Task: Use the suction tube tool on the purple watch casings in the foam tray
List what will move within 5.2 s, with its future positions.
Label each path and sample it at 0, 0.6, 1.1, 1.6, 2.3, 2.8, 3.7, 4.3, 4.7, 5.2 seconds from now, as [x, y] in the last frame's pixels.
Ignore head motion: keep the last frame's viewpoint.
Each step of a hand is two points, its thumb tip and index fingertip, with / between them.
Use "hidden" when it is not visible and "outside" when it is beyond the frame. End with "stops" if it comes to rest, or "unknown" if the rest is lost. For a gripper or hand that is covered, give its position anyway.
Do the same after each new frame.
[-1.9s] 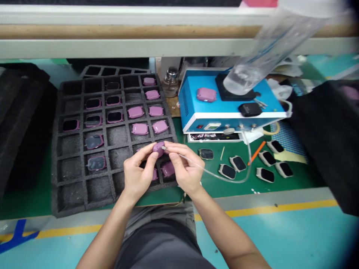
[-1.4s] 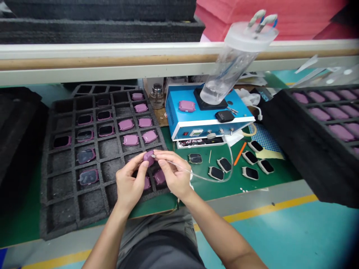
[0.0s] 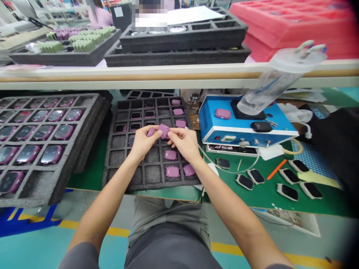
purple watch casing: [151, 132] [149, 145] [149, 147] [159, 155] [139, 161] [149, 160] [162, 162] [167, 163] [171, 159] [176, 155]
purple watch casing: [164, 131] [159, 141] stops
clear suction tube tool: [218, 166] [218, 166] [218, 166] [218, 166] [218, 166] [218, 166] [218, 166] [218, 166] [258, 200] [287, 233]
left hand: [164, 131]/[163, 129] [159, 142]/[157, 140] [153, 138]/[156, 142] [159, 152]/[161, 153] [139, 157]/[140, 158] [150, 156]/[150, 155] [163, 158]/[164, 155] [170, 157]/[170, 156] unknown
right hand: [166, 132]/[166, 132] [175, 144]/[173, 146] [178, 145]/[175, 148] [166, 159]/[161, 161] [176, 153]/[174, 153] [175, 147]/[176, 148] [167, 166]/[167, 156] [194, 188]/[191, 159] [238, 203]/[234, 189] [237, 220]/[243, 233]

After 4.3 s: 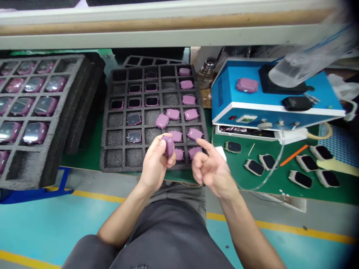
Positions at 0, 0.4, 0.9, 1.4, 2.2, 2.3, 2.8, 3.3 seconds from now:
purple watch casing: [168, 146] [173, 141] [178, 136] [179, 133] [182, 133] stops
clear suction tube tool: [250, 189] [271, 187] [296, 218] [245, 152] [230, 147] [230, 147] [231, 146] [243, 144]
right hand: [199, 175]/[196, 141] [249, 191]/[244, 176] [240, 205]/[245, 216] [200, 133]/[201, 133] [192, 135]/[190, 132] [192, 135]/[189, 132] [192, 134]/[188, 132] [193, 130]/[187, 130]

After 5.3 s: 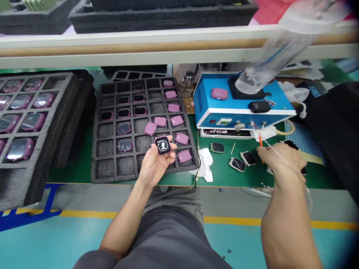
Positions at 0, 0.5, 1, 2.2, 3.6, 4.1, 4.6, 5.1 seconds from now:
purple watch casing: [163, 145] [164, 148] [165, 149] [175, 148] hidden hidden hidden hidden
clear suction tube tool: hidden [294, 185] [239, 174] stops
orange stick tool: hidden [247, 154] [199, 142] [327, 171] [255, 152] stops
left hand: [156, 141]/[170, 139] [158, 143]/[171, 142] [161, 143]/[172, 145] [173, 147]/[177, 142] unknown

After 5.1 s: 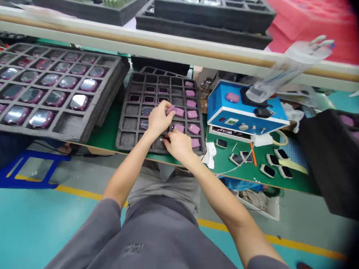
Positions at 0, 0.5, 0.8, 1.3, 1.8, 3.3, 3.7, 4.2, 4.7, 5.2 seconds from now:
purple watch casing: [170, 110] [174, 121] [179, 123] [179, 125] [180, 124] [178, 122] [186, 121] stops
clear suction tube tool: [236, 167] [236, 167] [236, 167] [236, 167] [236, 167] [229, 138] [227, 140] [226, 141] stops
small silver insert: [162, 140] [184, 126] [187, 125] [185, 125] hidden hidden hidden hidden hidden hidden
left hand: [173, 115]/[171, 111] [177, 118]/[172, 117] [183, 121]/[177, 120] [181, 123]/[175, 122] unknown
right hand: [164, 140]/[165, 139] [186, 125]/[185, 127] [190, 124]/[189, 125] [186, 126]/[185, 126] [178, 124]/[184, 123] [203, 115]/[201, 114] [199, 121]/[198, 119] [198, 121]/[196, 120] stops

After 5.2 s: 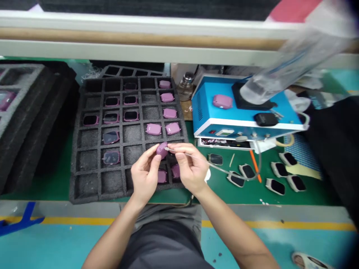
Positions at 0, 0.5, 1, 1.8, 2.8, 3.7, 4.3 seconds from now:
clear suction tube tool: [219, 169] [234, 168] [235, 169] [234, 168] [230, 170] [233, 170] [243, 176]

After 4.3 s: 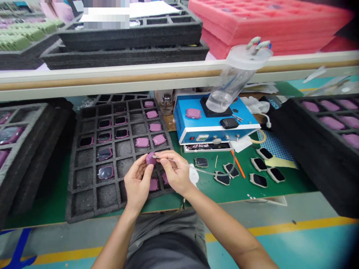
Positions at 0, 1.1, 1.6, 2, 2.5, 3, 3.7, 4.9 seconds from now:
purple watch casing: [151, 158] hidden hidden [140, 132] stops
purple watch casing: hidden hidden hidden [150, 183] [152, 161] [154, 162] [153, 161] [153, 158]
clear suction tube tool: [202, 171] hidden hidden hidden [191, 174] [187, 171] [187, 169] [196, 169]

